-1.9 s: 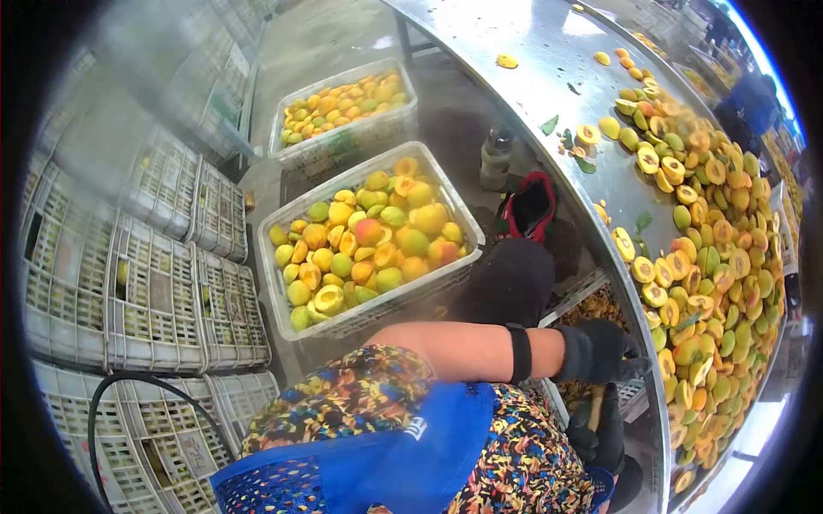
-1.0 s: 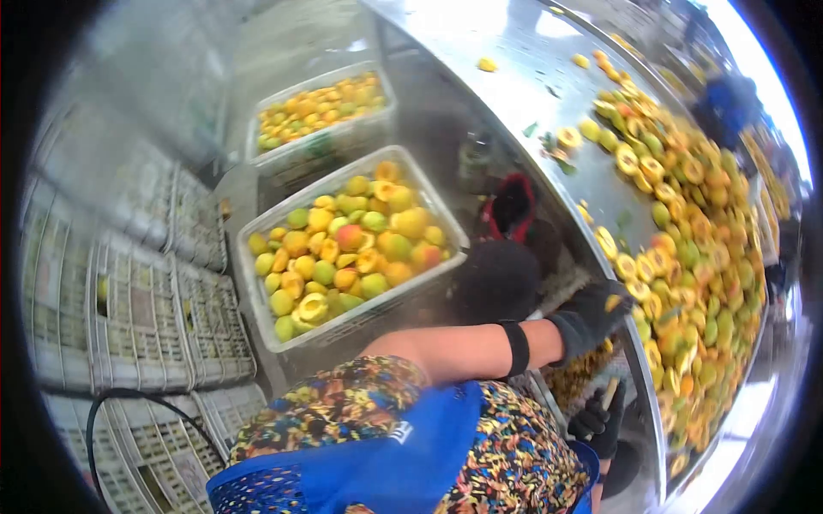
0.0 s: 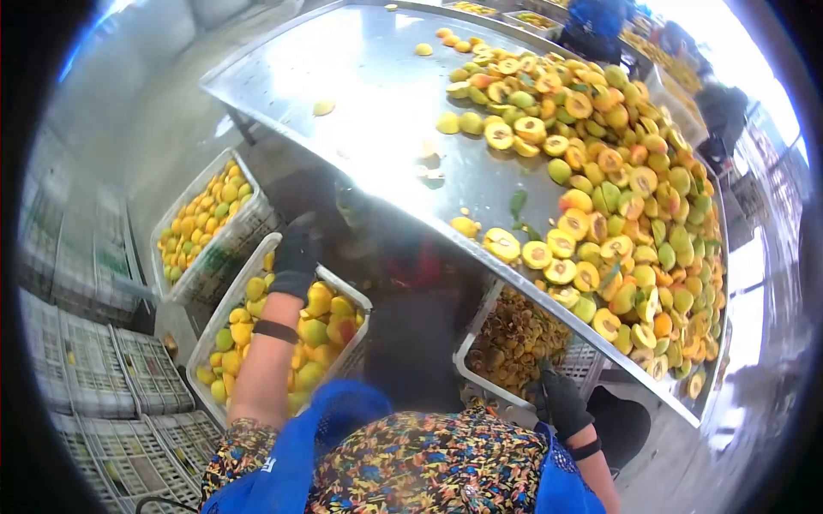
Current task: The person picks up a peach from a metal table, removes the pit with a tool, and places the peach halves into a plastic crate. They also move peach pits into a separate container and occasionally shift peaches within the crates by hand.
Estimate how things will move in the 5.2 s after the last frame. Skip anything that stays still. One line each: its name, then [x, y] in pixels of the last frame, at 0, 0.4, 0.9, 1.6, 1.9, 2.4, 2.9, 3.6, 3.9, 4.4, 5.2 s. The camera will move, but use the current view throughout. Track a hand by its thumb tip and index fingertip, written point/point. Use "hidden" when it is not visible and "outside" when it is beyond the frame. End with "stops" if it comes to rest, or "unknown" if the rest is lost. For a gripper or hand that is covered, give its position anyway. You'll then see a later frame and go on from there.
wooden-handled pitting tool: [545, 370] [576, 374] [554, 358] [528, 401] [529, 402] [524, 421] [567, 400] [542, 375] [549, 375] [581, 376] [529, 380]
yellow peach half: [502, 244] [516, 246] [541, 352] [541, 385] [549, 391] [545, 388] [525, 335] [276, 291] hidden hidden hidden
yellow peach half: [536, 254] [536, 254] [536, 254] [536, 254] [536, 254] [536, 254] [536, 254] [536, 254] [536, 254] [559, 264] [512, 366]
brown peach pit: hidden hidden [549, 351] [545, 380] [543, 395] [531, 394] [567, 374] hidden hidden hidden hidden
left hand: [330, 237]/[322, 227] [520, 261]/[519, 230] [551, 343]/[562, 314] [564, 377]/[557, 358] [576, 380]/[568, 363] [565, 367]/[568, 363] [507, 289]/[530, 298] [298, 304]/[289, 290] [303, 291]/[289, 272] [557, 274]/[559, 253] [515, 316]/[541, 350]
right hand: [547, 365]/[536, 390] [571, 374]/[563, 385] [547, 383]/[551, 370] [529, 409]/[500, 415] [531, 407]/[501, 415] [542, 399]/[507, 447] [581, 381]/[564, 420] [531, 383]/[537, 383] [542, 376]/[548, 387] [576, 383]/[578, 382] [514, 396]/[510, 388]

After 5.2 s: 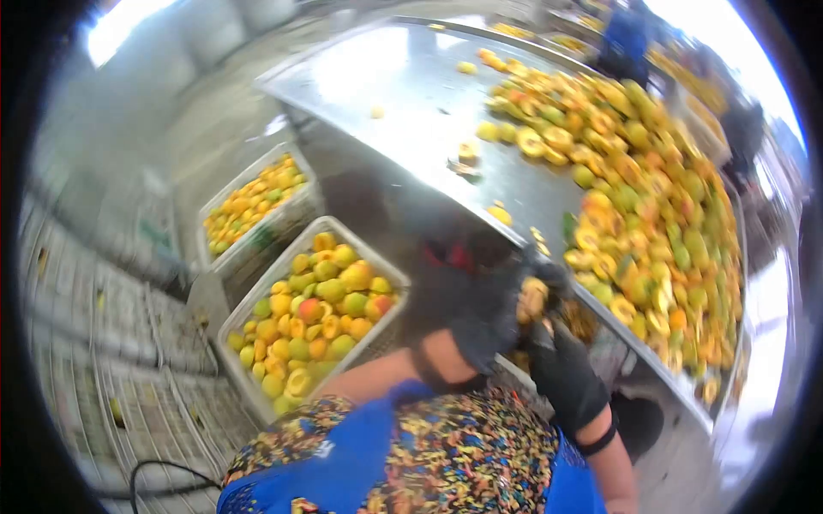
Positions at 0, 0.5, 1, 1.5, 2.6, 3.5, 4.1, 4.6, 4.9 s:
wooden-handled pitting tool: [547, 325] [542, 324] [537, 325] [549, 349] [540, 374] [561, 364] [568, 361] [594, 356] [624, 320]
yellow peach half: [531, 301] [514, 289] [518, 303] [540, 320] [551, 328] hidden hidden hidden hidden
left hand: [533, 255]/[555, 290] [498, 240]/[537, 259] [502, 249]/[547, 271] [543, 276]/[550, 302] [565, 298]/[560, 320] [291, 259]/[293, 253] [330, 242]/[320, 228] [610, 224]/[601, 203] [605, 227]/[609, 213]
right hand: [533, 336]/[530, 335] [524, 341]/[523, 343] [528, 336]/[538, 312] [545, 351]/[516, 352] [559, 355]/[526, 397] [567, 379]/[559, 354] [557, 360]/[566, 371] [591, 362]/[590, 364] [617, 328]/[607, 330]

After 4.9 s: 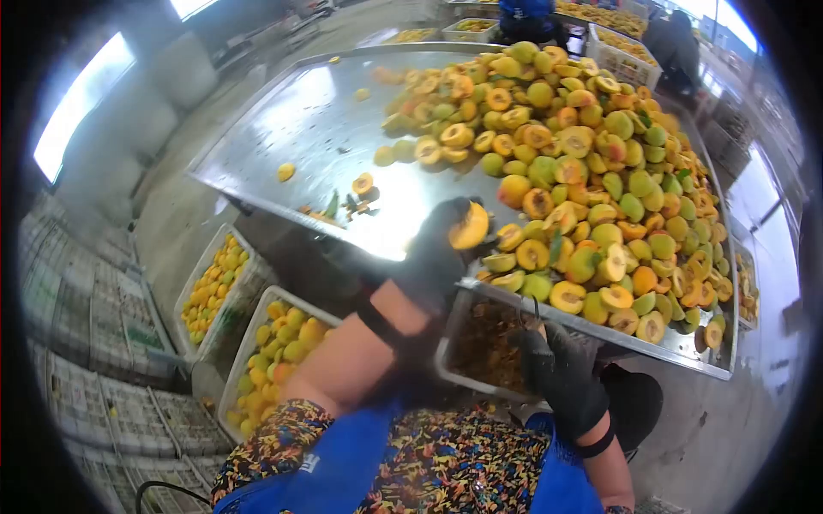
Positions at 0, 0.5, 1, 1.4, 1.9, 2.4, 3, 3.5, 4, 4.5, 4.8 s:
wooden-handled pitting tool: [540, 326] [444, 359] [421, 380] [418, 385] [458, 382] hidden hidden [515, 354] [544, 343] [446, 362] [436, 369]
orange-yellow peach half: [469, 226] [409, 341] [397, 352] [424, 349] [450, 346] [255, 367] hidden hidden hidden hidden hidden
orange-yellow peach half: [509, 236] [509, 236] [509, 236] [509, 236] [509, 236] [509, 236] [509, 236] [509, 236] [494, 237] [415, 327] [387, 358]
left hand: [486, 229]/[489, 210] [371, 301]/[432, 304] [381, 346]/[415, 335] [429, 335]/[445, 339] [431, 303]/[463, 324] [234, 363]/[244, 353] [272, 391]/[255, 387] [413, 249]/[418, 232] [482, 231]/[486, 217] [388, 298]/[418, 282] [349, 328]/[401, 314]
right hand: [530, 340]/[524, 341] [432, 372]/[444, 365] [411, 385]/[405, 401] [417, 386]/[409, 418] [476, 363]/[459, 415] [505, 377]/[510, 373] [477, 367]/[484, 386] [508, 361]/[520, 366] [533, 356]/[530, 355] [435, 376]/[445, 380] [420, 383]/[440, 382]

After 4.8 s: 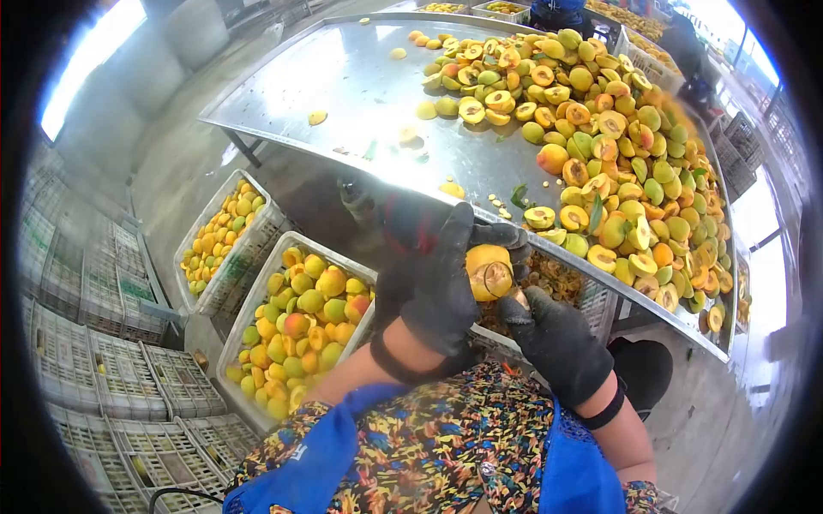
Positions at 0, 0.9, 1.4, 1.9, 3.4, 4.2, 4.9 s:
wooden-handled pitting tool: [518, 296] [497, 294] [517, 327] [534, 314] hidden [531, 305] [563, 303]
orange-yellow peach half: [489, 272] [500, 270] [517, 279] [527, 273] [276, 416] hidden hidden
left hand: [466, 232]/[506, 229] [514, 240]/[518, 252] [529, 234]/[536, 268] [521, 229]/[542, 255] [273, 405]/[266, 405] [249, 344]/[225, 348] [560, 157]/[567, 148]
right hand: [507, 307]/[515, 312] [510, 301]/[485, 339] [523, 301]/[501, 353] [545, 296]/[538, 342] [519, 306]/[532, 315] [517, 305]/[529, 315] [556, 307]/[564, 312]

